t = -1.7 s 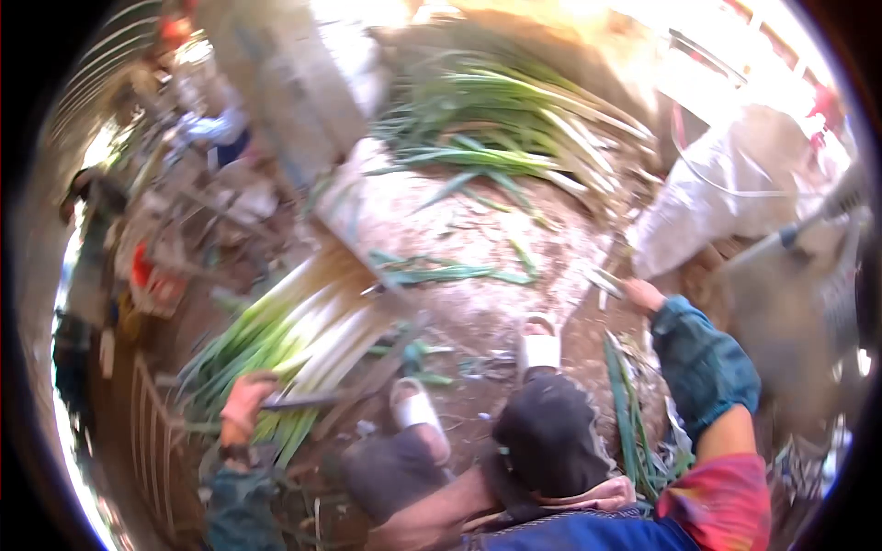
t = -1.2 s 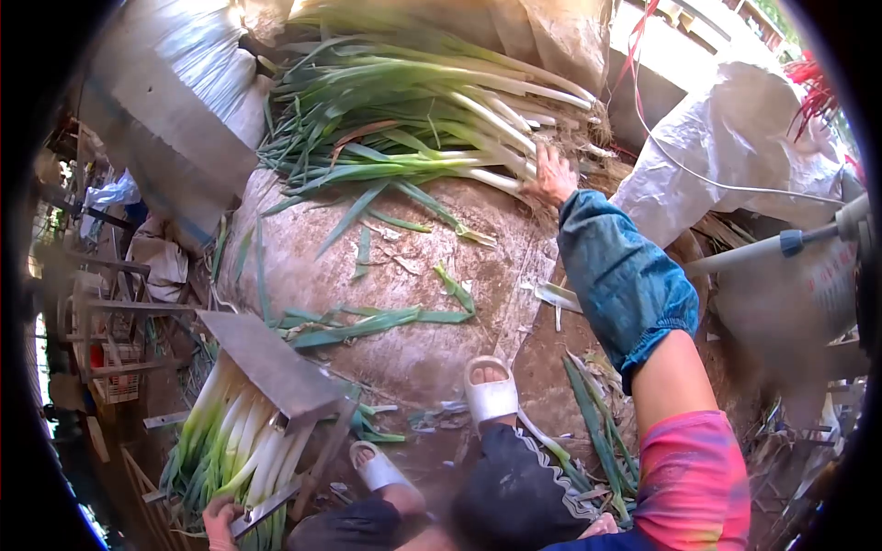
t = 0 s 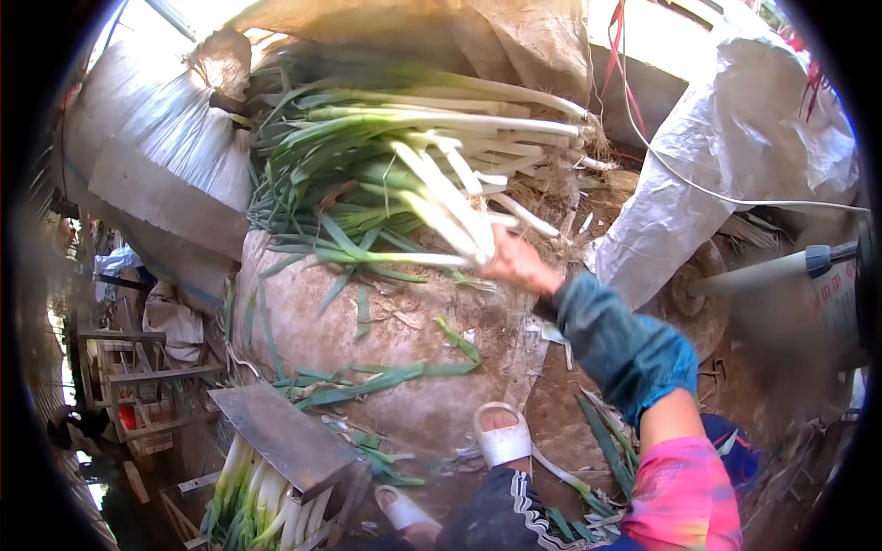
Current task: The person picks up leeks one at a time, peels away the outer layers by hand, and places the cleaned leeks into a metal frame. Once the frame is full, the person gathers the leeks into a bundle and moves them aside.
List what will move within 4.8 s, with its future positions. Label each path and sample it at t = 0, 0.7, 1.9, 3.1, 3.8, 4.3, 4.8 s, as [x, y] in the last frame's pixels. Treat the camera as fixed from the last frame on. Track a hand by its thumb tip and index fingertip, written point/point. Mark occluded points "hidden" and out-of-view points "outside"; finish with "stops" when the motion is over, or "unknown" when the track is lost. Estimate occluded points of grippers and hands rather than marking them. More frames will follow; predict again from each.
bunch of leeks: [427, 117] [427, 117] [420, 146] [385, 296] [385, 296] hidden hidden
bunch of leeks: hidden hidden [449, 109] [449, 136] [395, 273] [427, 310] [427, 310]

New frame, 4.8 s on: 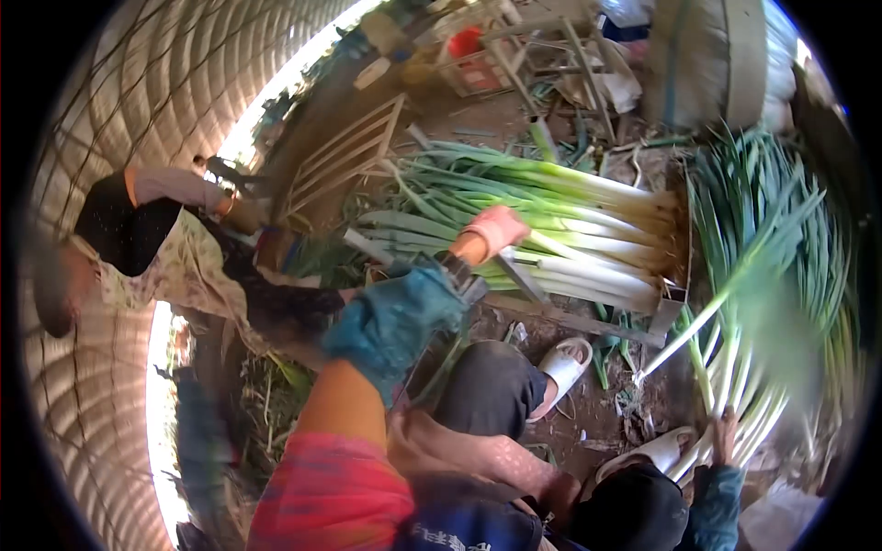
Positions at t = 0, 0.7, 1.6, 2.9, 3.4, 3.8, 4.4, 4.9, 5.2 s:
thick leek: hidden hidden [754, 338] [760, 404] [745, 454] [748, 423] [490, 163] [557, 176] [554, 172]
left hand: [522, 235]/[516, 239] [515, 227]/[513, 228] [517, 226]/[513, 229] [559, 226]/[561, 213] [742, 450]/[730, 453] [794, 390]/[779, 392] [479, 173]/[489, 178] [526, 205]/[526, 164] [516, 189]/[514, 157]
right hand: [714, 419]/[726, 403] [714, 433]/[730, 422] [719, 439]/[723, 436] [717, 495]/[727, 479] outside outside [622, 197]/[615, 184] [630, 206]/[628, 190] [781, 358]/[794, 352]

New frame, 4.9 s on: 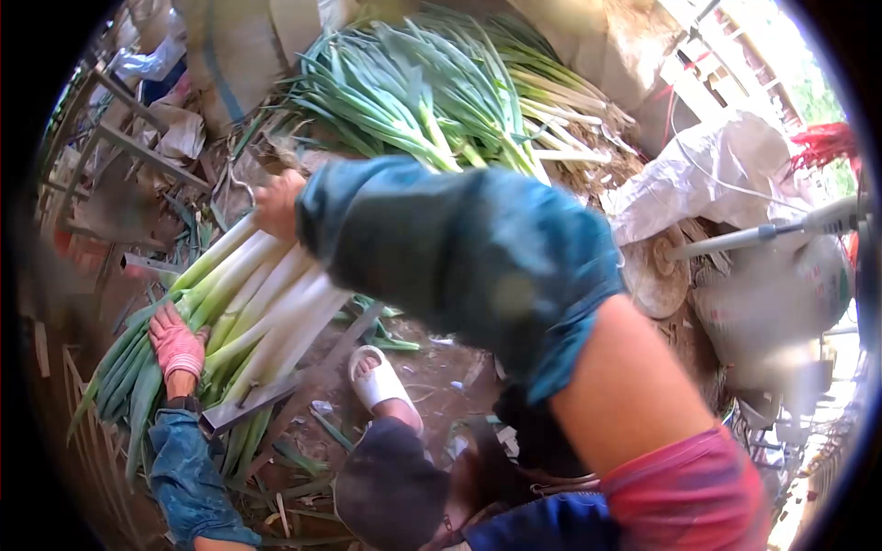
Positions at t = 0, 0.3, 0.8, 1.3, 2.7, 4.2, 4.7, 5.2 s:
bunch of leeks with roots: hidden hidden [523, 137] [516, 182] [451, 141] [507, 146] [504, 165] [522, 177]
slender leek: hidden hidden hidden hidden hidden [526, 149] [510, 167] [526, 160]
left hand: [201, 332]/[164, 302] [179, 335]/[150, 310] [381, 302]/[349, 255] [511, 194]/[508, 202] [485, 234]/[466, 239] [525, 240]/[520, 244] [527, 260]/[519, 261] [528, 273]/[521, 271]
right hand: [261, 224]/[247, 213] [512, 152]/[517, 136] [552, 218]/[557, 209] [555, 301]/[553, 276] [534, 239]/[530, 220] [546, 229]/[538, 224] [520, 277]/[517, 273] [536, 190]/[512, 206]

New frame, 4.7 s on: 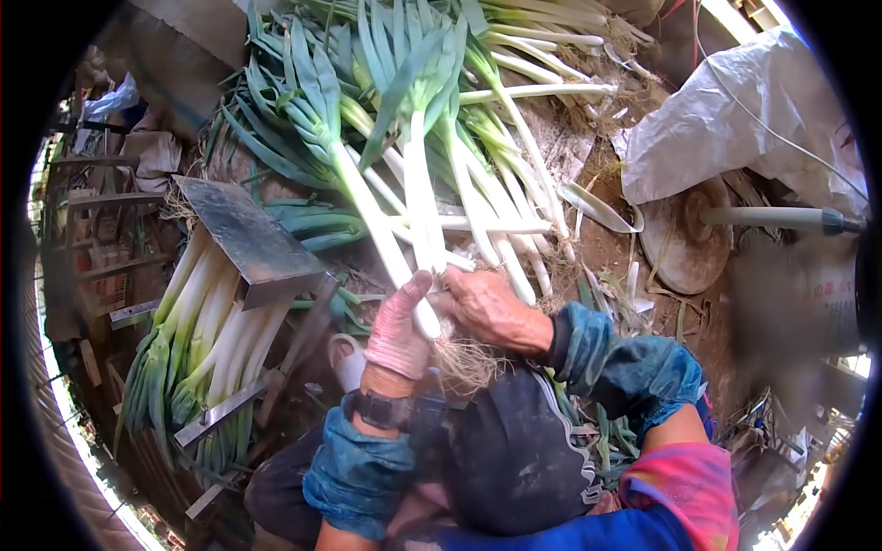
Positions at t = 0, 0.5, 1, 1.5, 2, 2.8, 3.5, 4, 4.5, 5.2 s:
bunch of leeks with roots: [345, 165] [374, 176] [290, 130] [315, 151] [315, 154] [334, 172] [284, 137] [304, 102] [319, 203] [340, 168]
thin leek: hidden hidden [599, 70] [622, 131] stops
slender leek: [411, 138] [427, 124] [442, 131] [488, 94] [510, 91] stops
left hand: [425, 281]/[437, 268] [420, 303]/[433, 287] [337, 277]/[351, 221] [362, 287]/[377, 241] [345, 296]/[366, 251] [403, 294]/[417, 269] [253, 269]/[312, 229] [339, 293]/[372, 283] [384, 305]/[401, 294] [282, 297]/[348, 283]
right hand: [439, 291]/[442, 281] [454, 163]/[432, 189] [554, 146]/[568, 119] [526, 177]/[534, 146] [498, 256]/[502, 252] [422, 229]/[431, 229] [395, 192]/[399, 173] [458, 254]/[445, 232] [423, 289]/[414, 263] [507, 236]/[514, 229]

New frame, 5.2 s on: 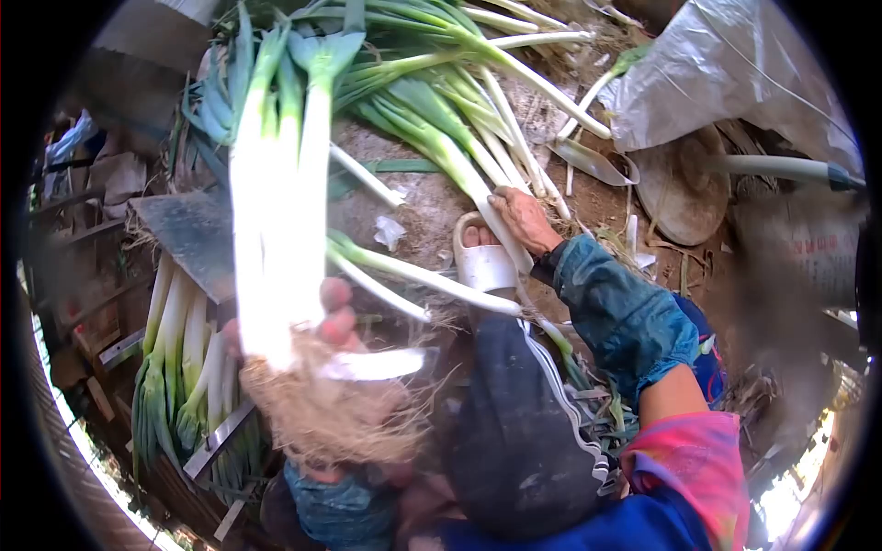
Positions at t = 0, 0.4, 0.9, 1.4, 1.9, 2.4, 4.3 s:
bunch of leeks with roots: [283, 158] [239, 148] [244, 148] [324, 157] [124, 381] [373, 377] hidden
left hand: [244, 320]/[313, 291] [195, 302]/[253, 282] [182, 303]/[295, 263] [330, 306]/[379, 265] outside/[240, 499] [440, 525]/[433, 470] unknown
right hand: [494, 201]/[501, 193] [514, 180]/[516, 167] [515, 175]/[508, 165] [391, 238]/[390, 222] [243, 417]/[269, 286] [446, 411]/[417, 368] unknown

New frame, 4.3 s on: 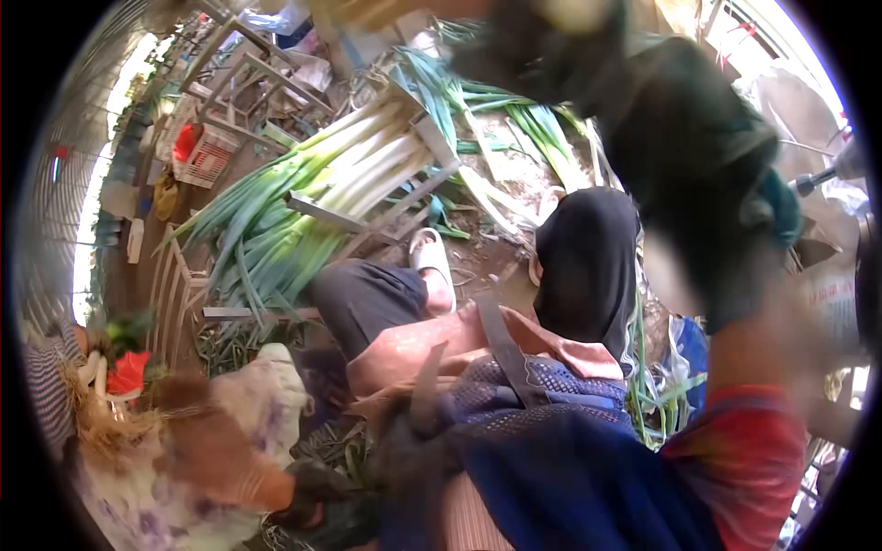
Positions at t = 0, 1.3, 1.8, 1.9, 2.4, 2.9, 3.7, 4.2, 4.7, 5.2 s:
small bunch of leeks: [462, 172] [457, 140] [454, 145] [449, 147] [477, 130] [513, 136] [243, 96] [287, 188] [314, 196] [309, 174]
left hand: [149, 340]/[164, 296] [508, 186]/[509, 195] [510, 201]/[511, 204] [507, 208]/[506, 209] [543, 193]/[543, 193] [521, 125]/[526, 137] [208, 108]/[210, 100] [296, 178]/[269, 161] [310, 208]/[299, 197] [303, 186]/[292, 164]
right hand: outside/[334, 6] [516, 182]/[515, 180] [493, 165]/[492, 157] [495, 163]/[496, 157] [528, 188]/[528, 190] [586, 195]/[585, 190] [363, 88]/[342, 65] [373, 142]/[371, 131] [384, 139]/[371, 131] [366, 127]/[360, 119]

